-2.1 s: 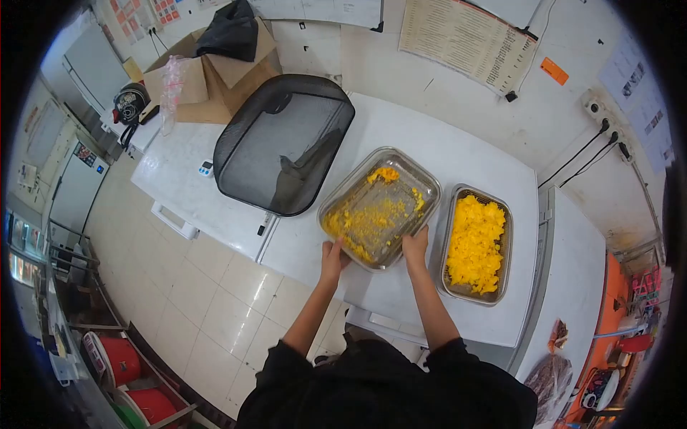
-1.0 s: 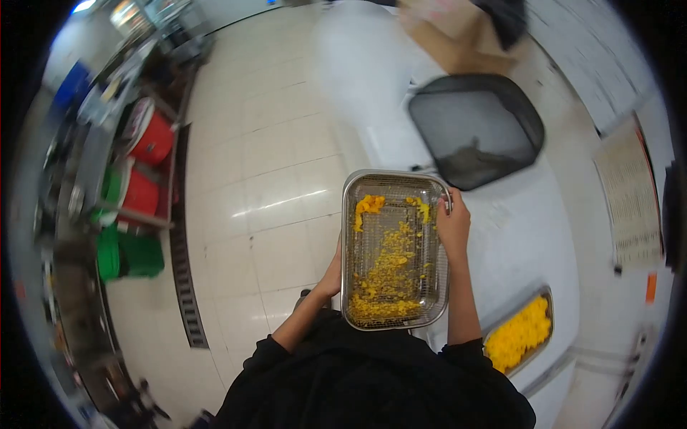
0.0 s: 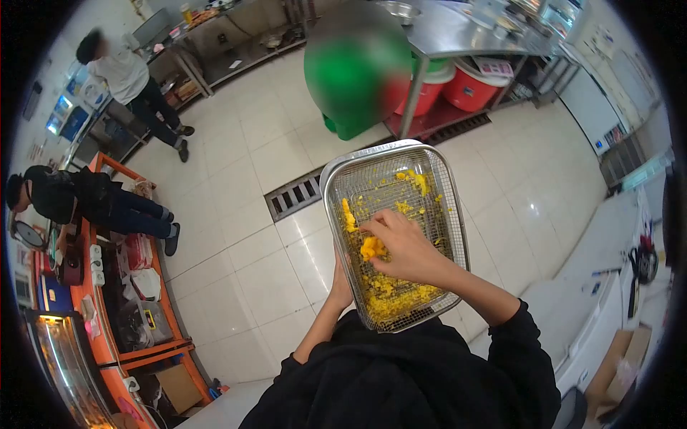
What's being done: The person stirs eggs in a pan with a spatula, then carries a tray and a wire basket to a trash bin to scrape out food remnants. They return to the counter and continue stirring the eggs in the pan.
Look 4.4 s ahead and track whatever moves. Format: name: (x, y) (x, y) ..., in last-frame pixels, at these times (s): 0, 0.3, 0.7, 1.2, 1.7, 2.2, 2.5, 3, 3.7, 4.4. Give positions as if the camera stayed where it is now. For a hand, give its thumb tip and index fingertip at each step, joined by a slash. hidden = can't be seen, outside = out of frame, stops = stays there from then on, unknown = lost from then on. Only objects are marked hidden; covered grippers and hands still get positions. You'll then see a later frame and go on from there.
steel tray: (391, 234) (325, 113) (302, 59) (289, 42) (251, 37) (247, 35) (260, 31) (288, 42) (323, 50) (317, 43)
wire mesh basket: (395, 236) (330, 110) (303, 55) (284, 30) (252, 30) (249, 26) (261, 19) (301, 33) (342, 39) (329, 54)
left hand: (351, 252)/(355, 235) (292, 124)/(294, 124) (273, 65)/(279, 71) (269, 37)/(278, 43) (235, 31)/(241, 36) (235, 24)/(239, 28) (246, 23)/(250, 27) (279, 38)/(284, 40) (317, 49)/(320, 44) (314, 43)/(314, 40)
right hand: (379, 254)/(370, 230) (300, 96)/(290, 78) (284, 51)/(276, 42) (300, 8)/(302, 4) (272, 19)/(275, 17) (272, 24)/(275, 24) (283, 16)/(284, 17) (319, 29)/(321, 28) (345, 46)/(349, 37) (336, 61)/(338, 55)

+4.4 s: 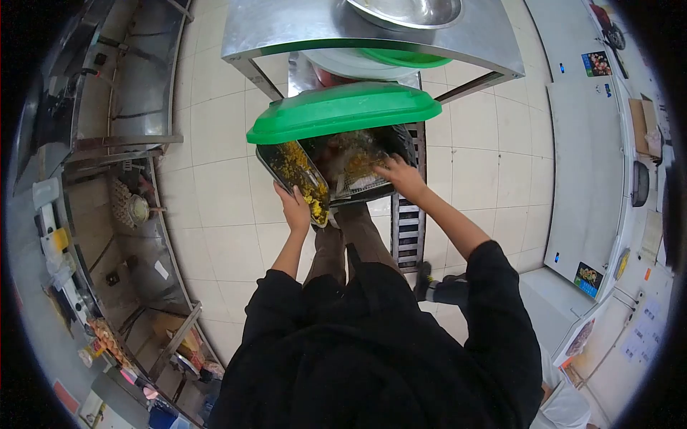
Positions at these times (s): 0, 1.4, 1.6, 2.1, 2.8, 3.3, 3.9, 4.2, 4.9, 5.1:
steel tray: (294, 178) (326, 175) (332, 177) (324, 179) (323, 179) (323, 195) (331, 200) (330, 205) (338, 202) (319, 212)
wire mesh basket: (356, 172) (350, 159) (349, 161) (349, 162) (349, 143) (341, 177) (344, 169) (347, 175) (348, 148) (369, 168)
left hand: (295, 186)/(275, 180) (280, 165)/(297, 172) (290, 154)/(308, 167) (333, 176)/(318, 178) (335, 185)/(320, 189) (333, 191)/(332, 191) (340, 209)/(340, 208) (343, 215)/(340, 215) (344, 218)/(346, 213) (324, 225)/(329, 219)
right hand: (392, 171)/(377, 161) (391, 176)/(380, 152) (393, 178)/(382, 155) (391, 173)/(376, 149) (389, 164)/(378, 139) (380, 166)/(363, 150) (377, 165)/(357, 152) (380, 163)/(357, 151) (396, 152)/(377, 135) (408, 171)/(390, 156)

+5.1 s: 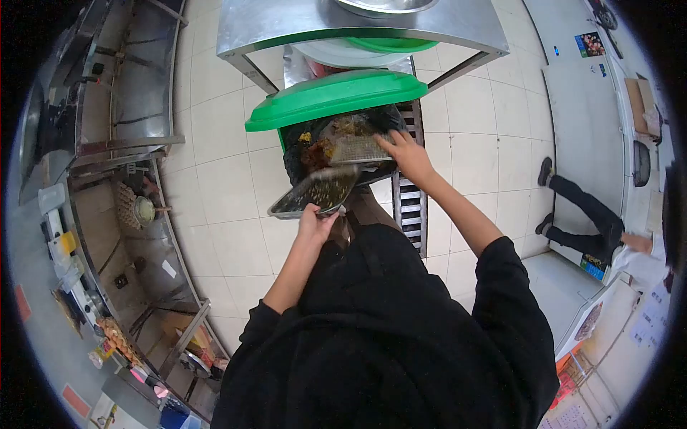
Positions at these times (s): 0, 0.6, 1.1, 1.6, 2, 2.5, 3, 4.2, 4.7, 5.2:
slotted metal spatula: hidden hidden hidden hidden hidden hidden hidden (69, 309) (58, 314) (56, 324)
steel tray: (315, 193) (274, 237) (228, 325) (206, 364) (176, 369) (175, 388) (174, 390) (145, 370) stops
wire mesh basket: (360, 147) (334, 158) (239, 280) (191, 351) (173, 374) (171, 393) (174, 390) (144, 370) stops
small container with pink lid: (142, 374) (142, 374) (142, 374) (142, 374) (142, 374) (142, 374) (142, 372) (123, 354) stops
left hand: (320, 206)/(325, 200) (280, 269)/(279, 256) (247, 340)/(243, 334) (237, 382)/(232, 374) (208, 385)/(208, 377) (200, 402)/(197, 392) (194, 401)/(194, 392) (171, 371)/(173, 373) (97, 358)/(96, 357) (86, 332)/(85, 329)
right hand: (398, 148)/(378, 134) (377, 145)/(362, 137) (253, 243)/(228, 238) (165, 341)/(166, 336) (147, 355)/(141, 354) (150, 384)/(148, 385) (144, 370)/(139, 375) (62, 308)/(60, 309) (55, 312)/(54, 310) (61, 321)/(61, 319)

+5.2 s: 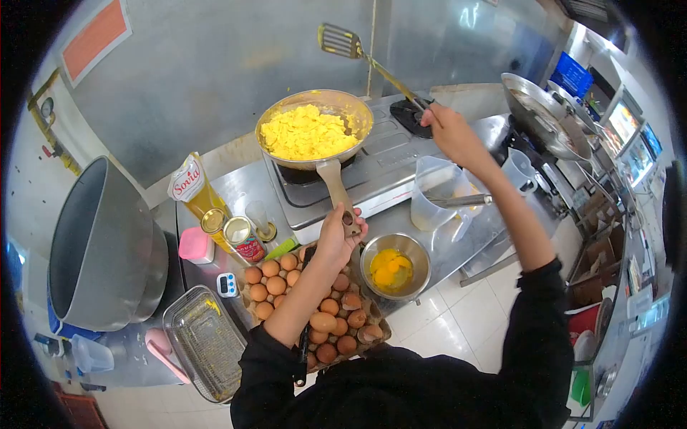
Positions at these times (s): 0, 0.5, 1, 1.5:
slotted metal spatula: (381, 71) (398, 132) (384, 151) (376, 157)
left hand: (342, 204)/(353, 206) (335, 218)/(341, 216) (286, 234)/(286, 224) (322, 175)/(342, 184)
right hand: (428, 126)/(425, 130) (399, 154)/(395, 163) (388, 176)/(396, 173) (341, 172)/(333, 184)

